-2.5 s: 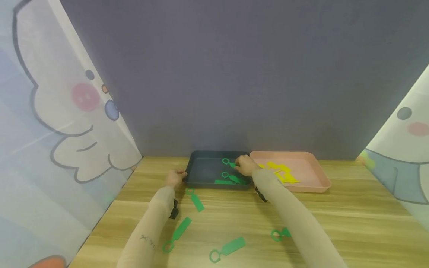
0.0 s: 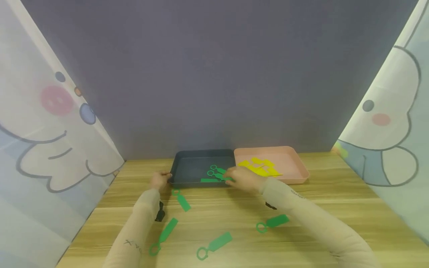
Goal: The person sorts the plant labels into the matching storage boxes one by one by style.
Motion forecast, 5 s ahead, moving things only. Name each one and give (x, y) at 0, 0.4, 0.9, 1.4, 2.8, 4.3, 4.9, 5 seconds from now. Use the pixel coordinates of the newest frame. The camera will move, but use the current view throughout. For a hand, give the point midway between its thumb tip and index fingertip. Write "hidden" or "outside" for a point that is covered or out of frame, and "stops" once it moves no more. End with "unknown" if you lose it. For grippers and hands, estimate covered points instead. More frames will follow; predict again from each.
green plant label with ring: (273, 223) (273, 223) (273, 223) (271, 221) (269, 221) (269, 220) (259, 208) (257, 206)
right hand: (224, 185) (239, 197) (256, 214) (271, 226) (273, 230) (273, 232) (266, 219) (264, 216)

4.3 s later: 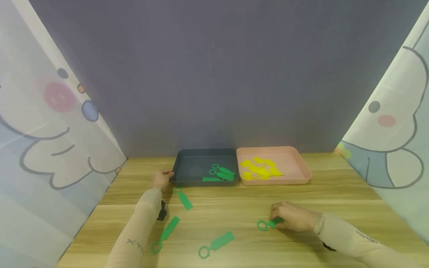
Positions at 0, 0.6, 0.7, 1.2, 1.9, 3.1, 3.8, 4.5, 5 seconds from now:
green plant label with ring: (273, 223) (265, 210) (264, 208) (250, 193) (231, 178) (212, 170) (197, 175) (194, 179) (194, 179)
right hand: (275, 233) (268, 219) (266, 217) (249, 197) (232, 182) (212, 174) (196, 179) (192, 183) (193, 182)

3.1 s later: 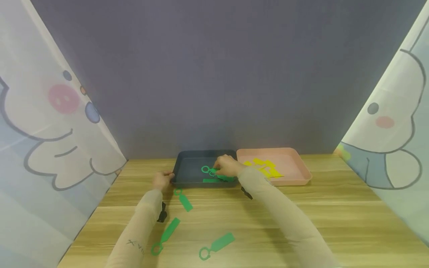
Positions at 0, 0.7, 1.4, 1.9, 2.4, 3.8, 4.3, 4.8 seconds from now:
green plant label with ring: (213, 171) (198, 176) (194, 180) stops
right hand: (213, 175) (196, 181) (193, 184) (194, 183) (193, 184) (199, 183) (203, 204) (212, 240)

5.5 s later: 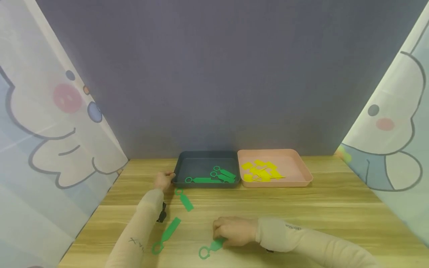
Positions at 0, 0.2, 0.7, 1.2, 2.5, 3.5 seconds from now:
green plant label with ring: (217, 245) (217, 245) (216, 245) (217, 245) (214, 211) hidden
right hand: (218, 252) (218, 252) (216, 253) (217, 253) (216, 215) unknown

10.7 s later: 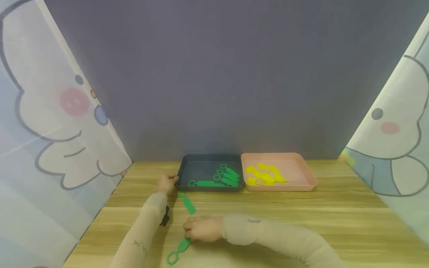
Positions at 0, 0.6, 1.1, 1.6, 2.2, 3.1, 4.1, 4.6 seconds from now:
green plant label with ring: (184, 246) (195, 228) (203, 196) (205, 180) (205, 175) (204, 177) stops
right hand: (187, 248) (199, 229) (210, 198) (211, 185) (208, 179) (208, 181) (207, 179) (202, 179)

